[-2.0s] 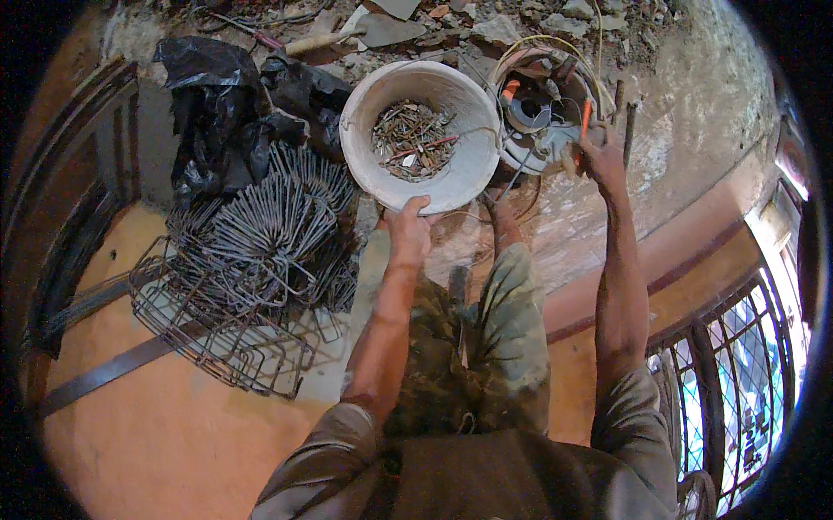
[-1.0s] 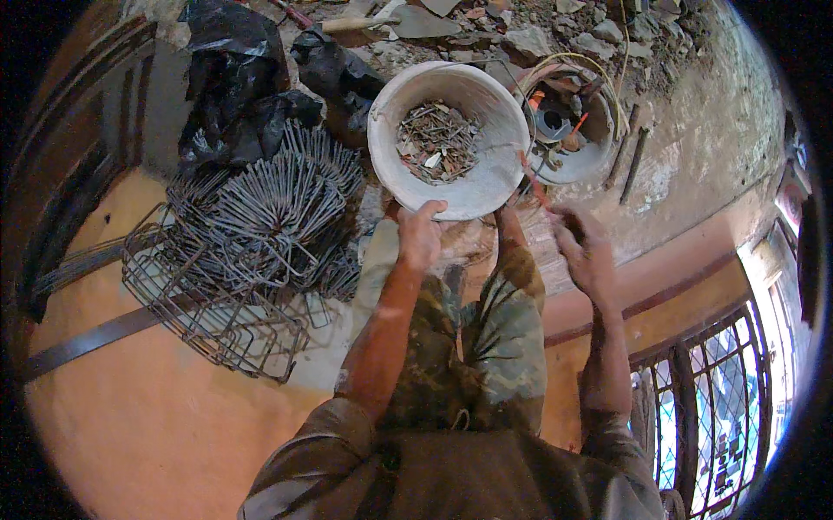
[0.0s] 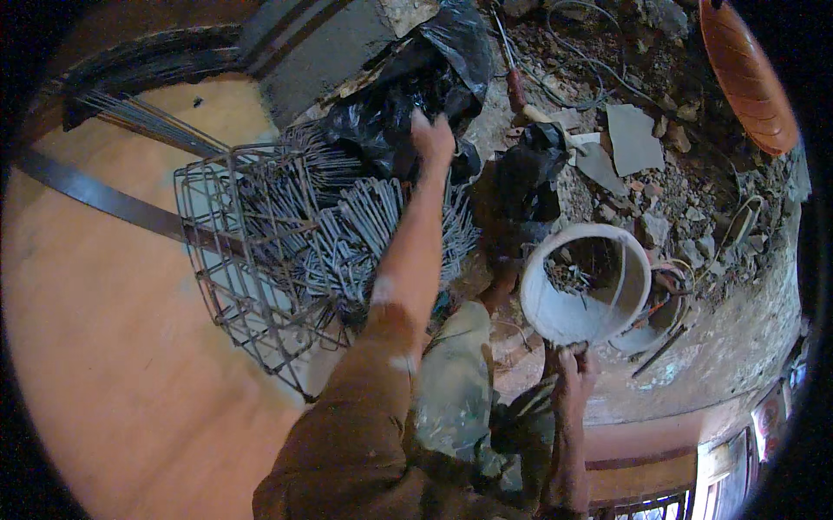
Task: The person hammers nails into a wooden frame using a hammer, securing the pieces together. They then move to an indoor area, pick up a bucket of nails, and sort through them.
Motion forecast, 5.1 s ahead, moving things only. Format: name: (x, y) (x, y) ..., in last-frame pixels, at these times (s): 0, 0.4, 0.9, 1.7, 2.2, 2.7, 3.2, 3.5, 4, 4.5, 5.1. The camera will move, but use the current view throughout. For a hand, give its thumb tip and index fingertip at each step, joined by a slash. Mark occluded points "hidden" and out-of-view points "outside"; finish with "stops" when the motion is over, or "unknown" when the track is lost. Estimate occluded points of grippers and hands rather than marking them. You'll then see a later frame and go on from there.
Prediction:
white plastic bucket: (586, 286) (564, 281) (555, 283) (566, 273) (568, 271) (570, 266) stops
large black plastic bag: (416, 91) (432, 89) (437, 82) (431, 83) (428, 87) (426, 88) (433, 85) (431, 77) (429, 77) (432, 82) (438, 89)
left hand: (448, 118)/(435, 112) (476, 107)/(474, 102) (447, 80)/(435, 65) (449, 70)/(435, 53) (449, 64)/(433, 49) (447, 56)/(431, 43) (449, 55)/(435, 45) (436, 52)/(430, 50) (418, 54)/(423, 55) (411, 59)/(420, 59) (417, 88)/(408, 69)
right hand: (567, 351)/(567, 358) (563, 336)/(561, 347) (546, 343)/(548, 352) (559, 330)/(558, 340) (561, 330)/(560, 337) (559, 322)/(562, 333) (561, 312)/(562, 326) (562, 309)/(562, 323) stops

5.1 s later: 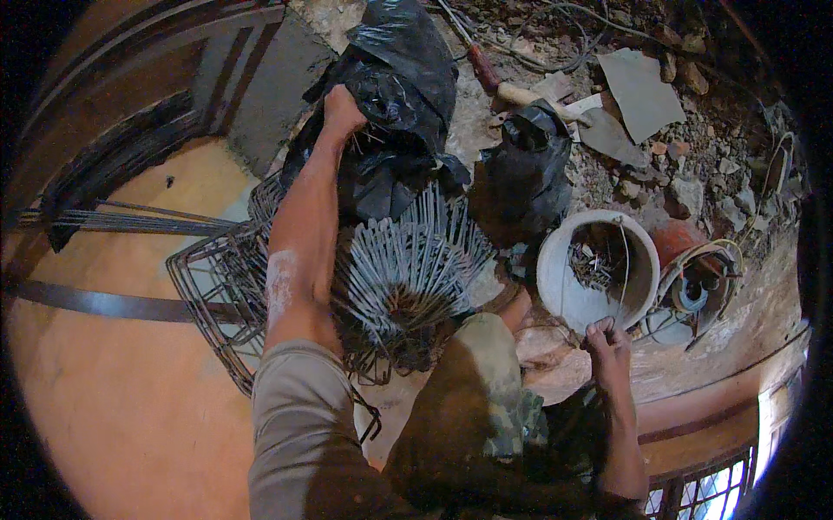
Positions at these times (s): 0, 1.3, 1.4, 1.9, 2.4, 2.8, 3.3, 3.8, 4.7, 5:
white plastic bucket: (597, 273) (609, 282) (609, 283) (595, 258) (596, 258) (607, 267) (595, 254) (606, 263) stops
large black plastic bag: (387, 104) (399, 96) (399, 96) (399, 96) (399, 96) (399, 96) (399, 96) (399, 96) (372, 91) (378, 88)
handful of nails: (363, 134) (324, 170) (322, 179) (555, 254) (583, 258) stops
left hand: (367, 108)/(352, 91) (314, 180)/(317, 173) (315, 194)/(318, 184) (559, 287)/(550, 254) (569, 125)/(564, 108) (535, 140)/(530, 120) (775, 355)/(793, 317) (348, 168)/(334, 160) (391, 117)/(388, 112) (390, 121)/(387, 115)
right hand: (592, 326)/(593, 339) (578, 330)/(581, 339) (567, 335)/(571, 344) (582, 326)/(579, 328) (560, 339)/(568, 330) (563, 326)/(564, 320) (548, 329)/(549, 313) (558, 324)/(560, 324) (554, 327)/(560, 336) (555, 325)/(558, 334)

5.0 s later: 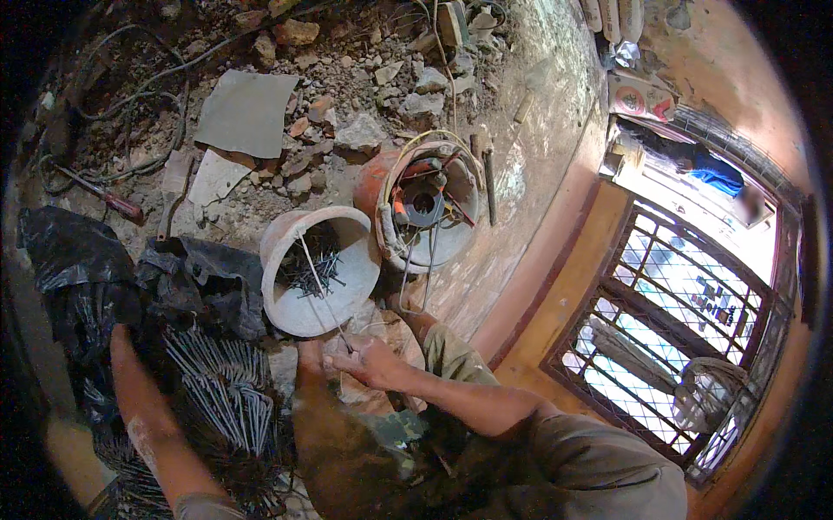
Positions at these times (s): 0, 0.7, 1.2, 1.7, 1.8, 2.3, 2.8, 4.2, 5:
white plastic bucket: (321, 272) (314, 274) (315, 275) (319, 282) (324, 284) (340, 282) (594, 403) hidden hidden
large black plastic bag: (85, 286) (86, 296) (90, 299) (95, 321) stops
handful of nails: hidden hidden (107, 346) (119, 374) (132, 383) (298, 356) (292, 397) (669, 190) hidden
left hand: (111, 306)/(106, 301) (105, 331)/(98, 326) (96, 348)/(89, 345) (107, 369)/(113, 373) (121, 381)/(127, 383) (284, 346)/(283, 336) (299, 403)/(274, 379) (676, 156)/(667, 165) (646, 10)/(643, 11)
right hand: (332, 359)/(347, 358) (342, 355)/(353, 347) (362, 319)/(374, 325) (355, 320)/(372, 323) (352, 321)/(370, 325) (365, 297)/(371, 312) (368, 377)/(365, 337) (631, 236)/(618, 237) (645, 93)/(639, 93)

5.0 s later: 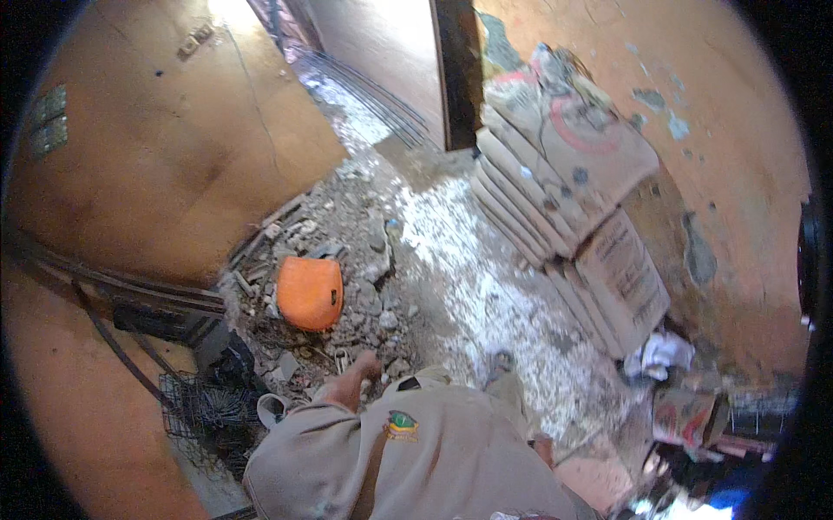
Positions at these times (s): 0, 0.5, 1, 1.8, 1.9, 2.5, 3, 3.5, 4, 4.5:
handful of nails: hidden hidden hidden hidden hidden (314, 65) (296, 56) (283, 50) (271, 42) (275, 47)
black smartphone: hidden hidden hidden hidden hidden hidden hidden (250, 39) (250, 39) (271, 39)
left hand: (384, 358)/(379, 360) (393, 308)/(395, 311) (335, 194)/(332, 195) (352, 98)/(352, 109) (348, 89)/(348, 99) (316, 62)/(316, 66) (300, 69)/(300, 74) (284, 48)/(284, 51) (273, 39)/(272, 42) (276, 44)/(276, 47)
right hand: (539, 434)/(537, 434) (538, 288)/(542, 287) (471, 182)/(475, 186) (376, 70)/(379, 73) (369, 68)/(371, 72) (390, 72)/(389, 75) (328, 32)/(331, 34) (316, 37)/(319, 38) (292, 28)/(293, 30) (264, 24)/(265, 29)

